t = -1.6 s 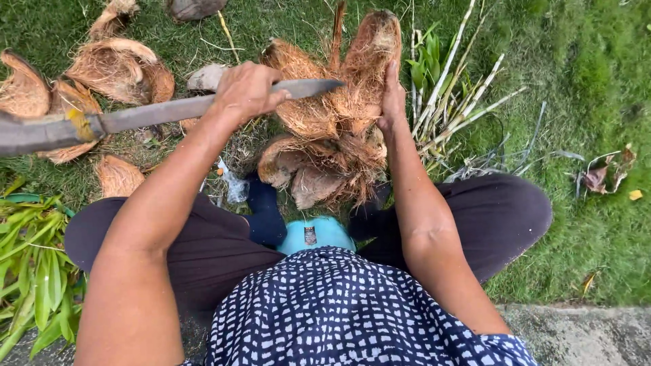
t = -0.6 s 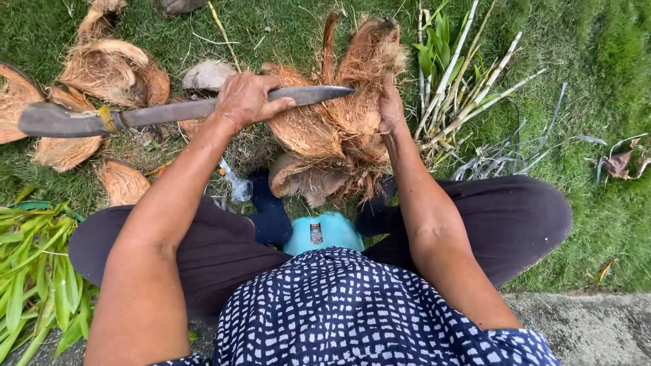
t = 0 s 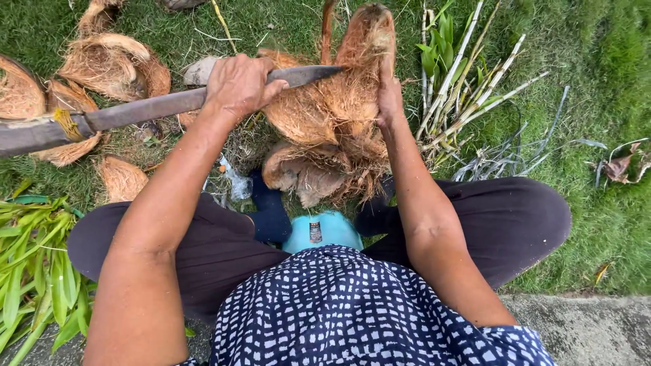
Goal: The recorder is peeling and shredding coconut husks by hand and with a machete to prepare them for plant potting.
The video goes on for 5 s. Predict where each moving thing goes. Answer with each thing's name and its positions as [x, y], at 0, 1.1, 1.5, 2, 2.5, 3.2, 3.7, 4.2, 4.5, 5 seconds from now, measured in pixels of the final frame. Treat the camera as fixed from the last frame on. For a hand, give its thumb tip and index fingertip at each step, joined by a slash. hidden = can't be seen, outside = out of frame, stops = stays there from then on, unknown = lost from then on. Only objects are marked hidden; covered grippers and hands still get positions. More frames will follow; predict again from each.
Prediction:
machete: [168, 105] [172, 95] [173, 96] [170, 100] [168, 106] [181, 104] [171, 111] [174, 107] [177, 100] [187, 116]
large split multi-lobed coconut husk: [331, 102] [327, 118] [325, 117] [325, 103] [323, 101] [323, 110] [323, 103] [321, 106] [323, 114] [326, 125]
left hand: [285, 88]/[265, 81] [283, 99]/[265, 93] [281, 99]/[267, 91] [283, 90]/[261, 83] [280, 92]/[262, 86] [293, 103]/[269, 101] [286, 95]/[264, 93] [291, 94]/[264, 95] [297, 102]/[275, 103] [302, 113]/[283, 110]
right hand: [387, 61]/[382, 69] [375, 81]/[362, 81] [369, 76]/[358, 76] [379, 55]/[373, 58] [373, 51]/[370, 62] [379, 70]/[364, 69] [378, 62]/[377, 65] [374, 66]/[367, 62] [378, 77]/[360, 76] [372, 87]/[358, 88]

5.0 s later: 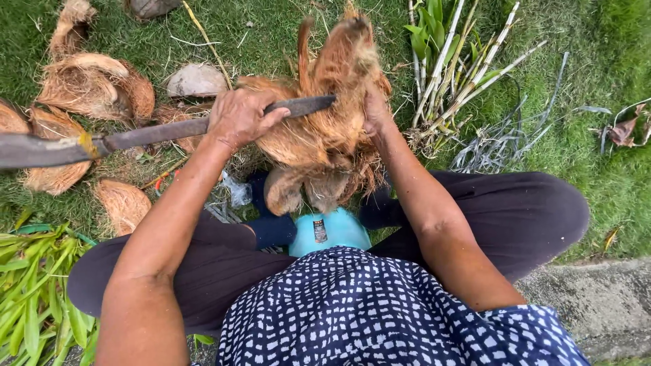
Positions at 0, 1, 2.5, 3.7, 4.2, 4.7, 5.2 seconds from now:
machete: [168, 131] [158, 119] [180, 135] [168, 149] [193, 146] [161, 158] [182, 150]
large split multi-lobed coconut husk: [317, 120] [319, 121] [299, 89] [312, 92] [318, 101] [318, 94] [312, 100]
left hand: [289, 115]/[270, 113] [276, 103]/[253, 105] [272, 105]/[258, 107] [275, 104]/[256, 112] [287, 119]/[263, 123] [274, 104]/[252, 110] [277, 107]/[257, 113]
right hand: [362, 77]/[348, 77] [358, 80]/[349, 76] [363, 39]/[360, 30] [387, 54]/[387, 43] [389, 67]/[371, 61] [387, 49]/[387, 45] [384, 61]/[365, 52]

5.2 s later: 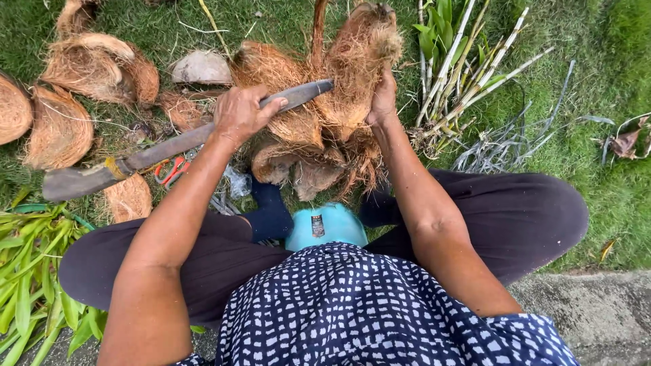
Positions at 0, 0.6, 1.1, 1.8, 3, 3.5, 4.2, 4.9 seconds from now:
machete: [188, 140] [202, 137] [162, 128] [182, 135] [184, 167] [170, 171] [193, 165] [159, 119]
large split multi-lobed coconut husk: [317, 97] [326, 104] [328, 96] [319, 99] [366, 7] stops
curved fibrous coconut husk piece: hidden hidden hidden hidden [353, 60] [350, 67] [354, 82] [346, 92]
left hand: [284, 102]/[264, 106] [290, 111]/[269, 115] [269, 92]/[249, 92] [285, 105]/[270, 105] [281, 108]/[271, 112] [277, 106]/[272, 110] [291, 112]/[279, 111] [263, 107]/[250, 108]
right hand: [390, 60]/[371, 52] [386, 71]/[365, 69] [398, 48]/[384, 40] [396, 41]/[376, 25] [354, 57]/[356, 57] [337, 96]/[344, 97] [325, 109]/[333, 110] [347, 109]/[346, 113]

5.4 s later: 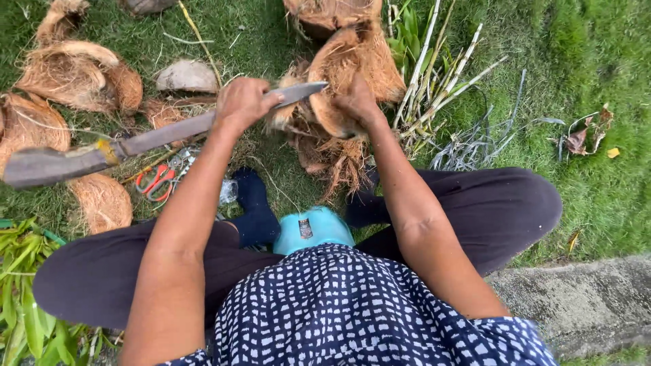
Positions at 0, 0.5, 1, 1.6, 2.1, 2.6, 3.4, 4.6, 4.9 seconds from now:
machete: [173, 133] [171, 143] [176, 125] [215, 149] [223, 104] [252, 130] [207, 92] [230, 73] [230, 73]
curved fibrous coconut husk piece: [353, 76] [354, 75] [353, 76] [368, 71] [379, 79] [363, 82] [345, 95] [323, 94] [318, 90]
left hand: [281, 102]/[269, 104] [292, 97]/[273, 98] [297, 89]/[281, 91] [304, 94]/[291, 99] [301, 85]/[286, 94] [295, 108]/[285, 120] [243, 61]/[233, 74] [333, 47]/[317, 56] [331, 44]/[316, 46]
right hand: [331, 101]/[342, 83] [340, 94]/[345, 86] [335, 99]/[346, 85] [343, 93]/[356, 89] [358, 97]/[362, 86] [344, 110]/[347, 95] [330, 92]/[337, 92] [368, 68]/[328, 68] [382, 68]/[321, 68]

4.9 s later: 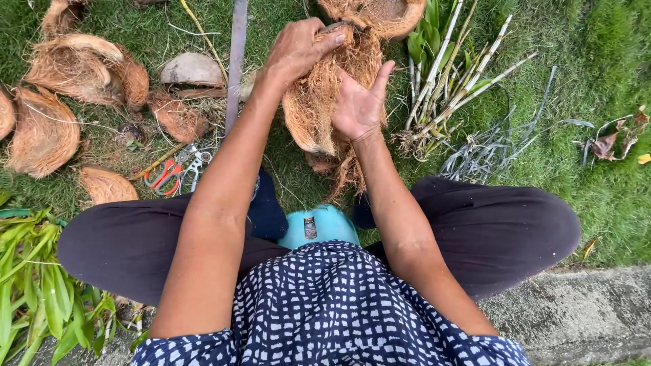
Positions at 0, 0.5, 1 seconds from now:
curved fibrous coconut husk piece: [328, 89] [331, 63] [332, 65]
left hand: [342, 41]/[326, 43] [356, 112]/[361, 101] [358, 104]/[355, 106]
right hand: [396, 68]/[331, 65] [391, 63]/[337, 53] [382, 68]/[353, 74]

